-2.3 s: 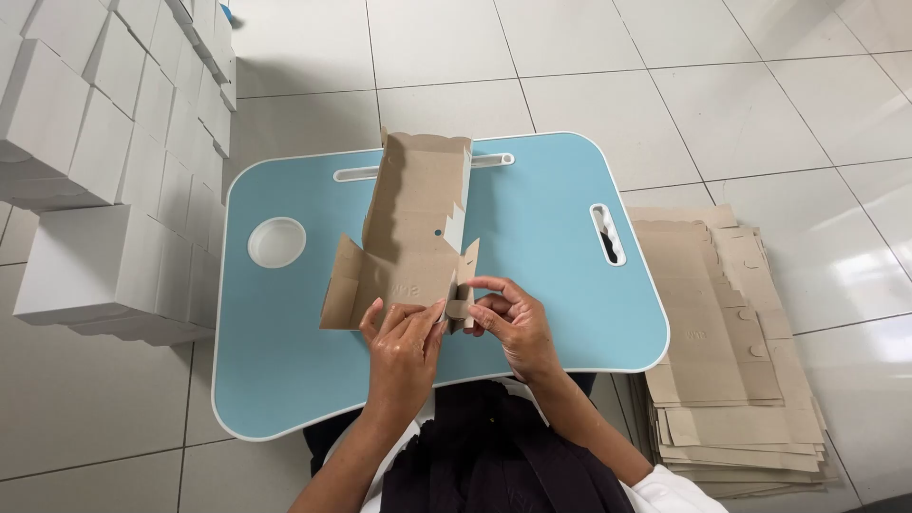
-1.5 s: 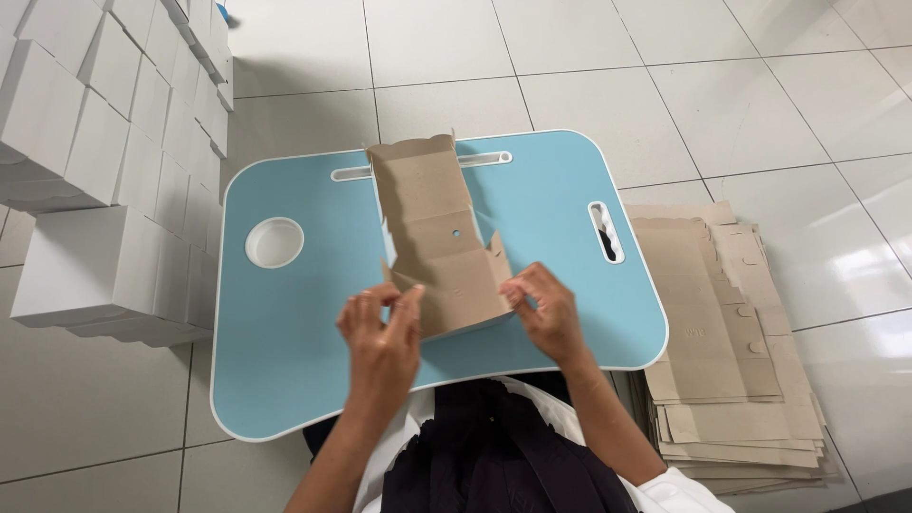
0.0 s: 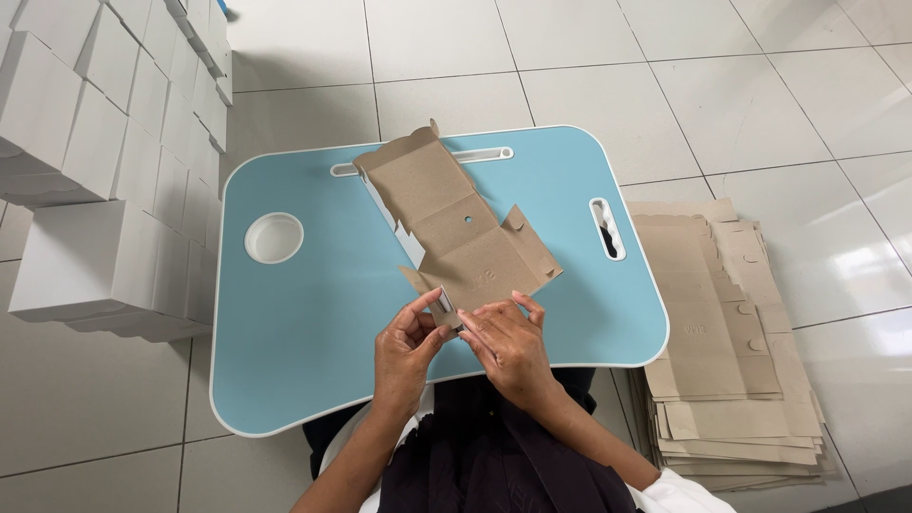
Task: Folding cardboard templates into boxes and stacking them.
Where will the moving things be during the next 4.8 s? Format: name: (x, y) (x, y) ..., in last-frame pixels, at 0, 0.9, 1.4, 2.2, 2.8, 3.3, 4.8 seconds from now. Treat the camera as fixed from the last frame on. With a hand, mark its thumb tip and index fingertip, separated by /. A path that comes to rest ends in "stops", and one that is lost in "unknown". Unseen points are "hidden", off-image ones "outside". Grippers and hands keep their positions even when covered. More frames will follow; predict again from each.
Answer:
white cardboard box with brown inside: (450, 232) (440, 234) (445, 229) (426, 203) (441, 206) (449, 207) (465, 190)
left hand: (451, 329)/(434, 290) (416, 222)/(425, 194) (468, 199)/(470, 190) (468, 219)/(473, 200) (490, 244)/(497, 222) (379, 212)/(370, 203) (411, 227)/(397, 220)
right hand: (460, 333)/(455, 312) (499, 216)/(514, 235) (503, 206)/(506, 227) (495, 204)/(492, 215) (490, 211)/(496, 217) (501, 206)/(509, 196) (427, 233)/(425, 235)

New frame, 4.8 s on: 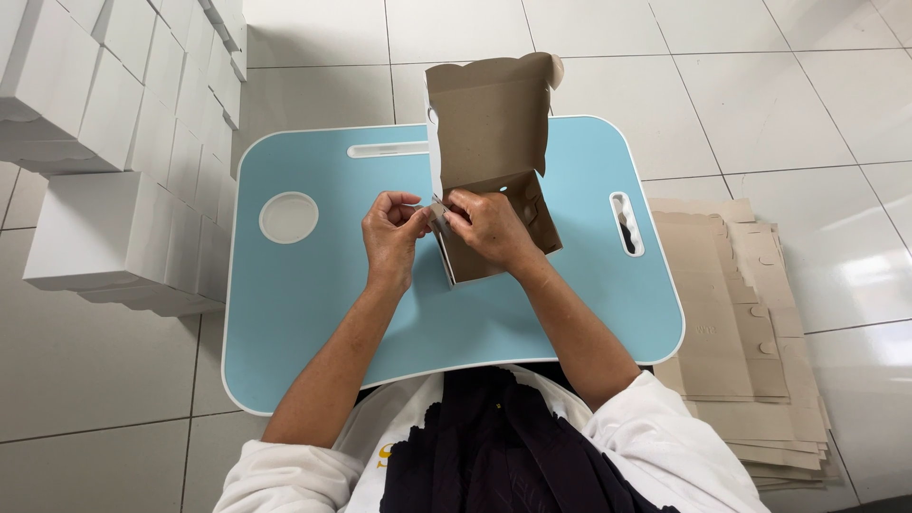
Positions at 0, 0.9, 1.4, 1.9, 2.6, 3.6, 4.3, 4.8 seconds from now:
white cardboard box with brown inside: (489, 174) (480, 176) (479, 182) (473, 202) (446, 208) (439, 188) (440, 190) (460, 202)
left hand: (431, 210)/(418, 201) (423, 200)/(414, 190) (427, 178)/(439, 168) (433, 174)/(434, 178) (551, 223)/(534, 187) (495, 194)/(506, 180) (503, 208)/(515, 193) (430, 178)/(402, 146)
right hand: (447, 216)/(446, 217) (447, 225)/(432, 214) (551, 148)/(538, 127) (520, 176)/(524, 166) (494, 204)/(504, 183) (514, 197)/(511, 196) (510, 202)/(518, 204) (528, 177)/(548, 150)

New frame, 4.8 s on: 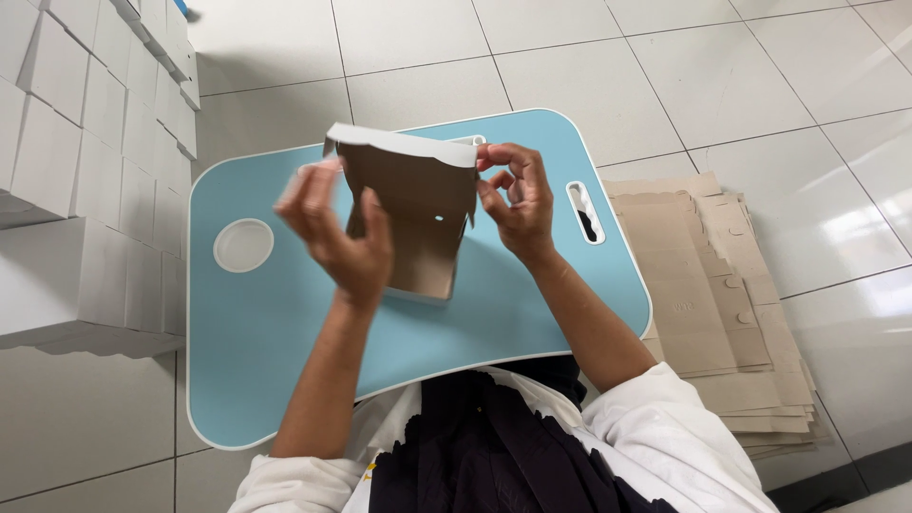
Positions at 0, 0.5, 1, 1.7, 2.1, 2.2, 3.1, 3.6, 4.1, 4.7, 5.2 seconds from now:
white cardboard box with brown inside: (409, 211) (445, 214) (468, 202) (459, 193) (461, 193) (461, 193) (479, 203) stops
left hand: (370, 191)/(336, 163) (399, 189)/(367, 149) (460, 211)/(469, 185) (440, 220)/(452, 211) (435, 220)/(440, 220) (433, 219)/(438, 217) (457, 235)/(448, 238) (438, 226)/(433, 231) (435, 225)/(432, 230) (438, 227)/(434, 233) (444, 228)/(443, 233)
right hand: (474, 179)/(490, 150) (498, 159)/(515, 158) (473, 229)/(503, 209) (486, 202)/(475, 219) (452, 211)/(447, 212) (449, 213)/(447, 212) (456, 224)/(462, 223) (447, 238)/(453, 225) (450, 222)/(448, 223) (445, 225)/(448, 232) (463, 225)/(458, 221)

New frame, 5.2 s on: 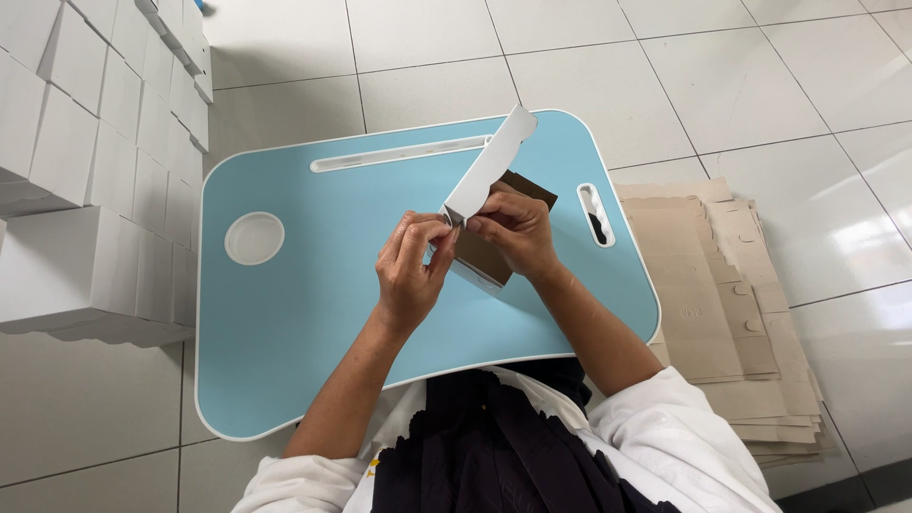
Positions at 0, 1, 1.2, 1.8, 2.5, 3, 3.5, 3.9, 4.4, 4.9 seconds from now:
white cardboard box with brown inside: (492, 197) (454, 213) (445, 212) (445, 216) stops
left hand: (454, 225)/(453, 230) (378, 176)/(382, 185) (361, 174)/(364, 180) (373, 194)/(377, 189) (383, 200)/(393, 185) (385, 206)/(404, 173) (349, 205)/(352, 163) (397, 269)/(382, 222) (405, 261)/(398, 227) (400, 265)/(406, 234)
right hand: (473, 222)/(468, 218) (527, 165)/(520, 154) (490, 176)/(537, 107) (495, 183)/(492, 194) (495, 180)/(480, 165) (499, 188)/(479, 156) (524, 163)/(517, 132) (498, 250)/(507, 195) (500, 250)/(501, 216) (508, 256)/(518, 216)

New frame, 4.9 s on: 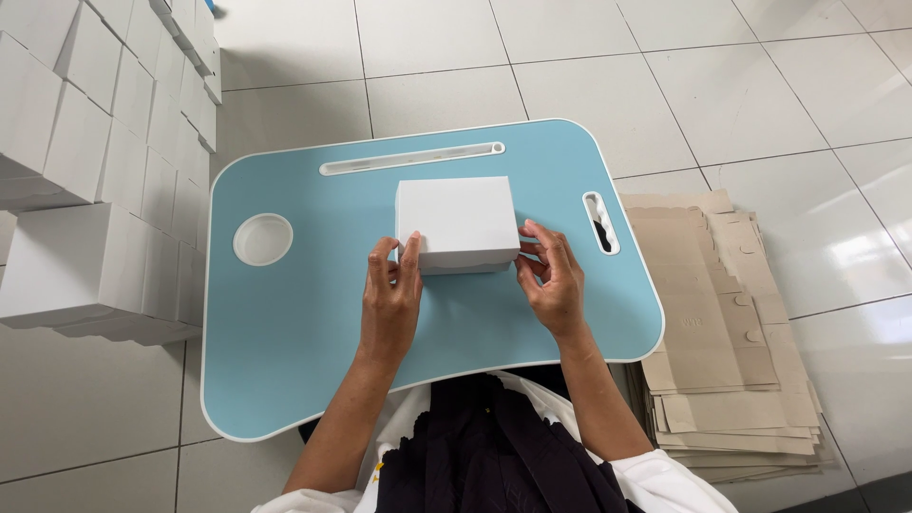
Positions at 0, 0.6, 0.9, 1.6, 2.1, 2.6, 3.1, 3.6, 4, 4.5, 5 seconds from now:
white cardboard box with brown inside: (456, 222) (454, 218) (444, 226) (256, 232) (13, 289) (40, 283) stops
flat brown cardboard template: (683, 298) (683, 298) (683, 298) (683, 298) (683, 298) (683, 298) (683, 298) (683, 298) (683, 298) (616, 158) (641, 177)
left hand: (409, 265)/(417, 234) (412, 268)/(419, 236) (381, 260)/(366, 228) (243, 269)/(158, 266) (0, 323)/outside (12, 304)/outside (427, 300)/(418, 253) (469, 276)/(457, 230) (471, 265)/(459, 220) (484, 254)/(479, 213) unknown
right hand: (517, 258)/(528, 218) (521, 260)/(503, 223) (512, 267)/(503, 222) (489, 297)/(466, 273) (482, 293)/(463, 273) (478, 295)/(460, 276) (479, 271)/(464, 252) (571, 193)/(579, 181) (548, 223)/(567, 196) (573, 223)/(586, 207) (610, 230)/(603, 223)

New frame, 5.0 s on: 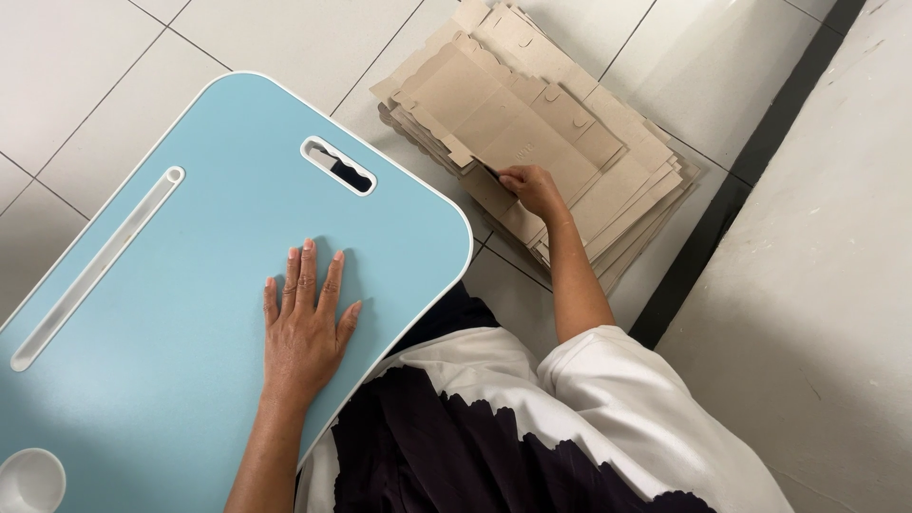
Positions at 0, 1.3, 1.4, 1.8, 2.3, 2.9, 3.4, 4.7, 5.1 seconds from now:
flat brown cardboard template: (493, 128) (606, 164) (610, 170) (605, 168) (605, 169) (391, 186) (225, 273) (96, 340) (123, 294)
right hand: (503, 182)/(494, 175) (582, 215)/(592, 198) (588, 222)/(590, 208) (574, 225)/(577, 219) (620, 187)/(635, 161) (383, 260)/(358, 224) (346, 426)/(323, 323) (417, 312)/(412, 278) (340, 332)/(325, 295)

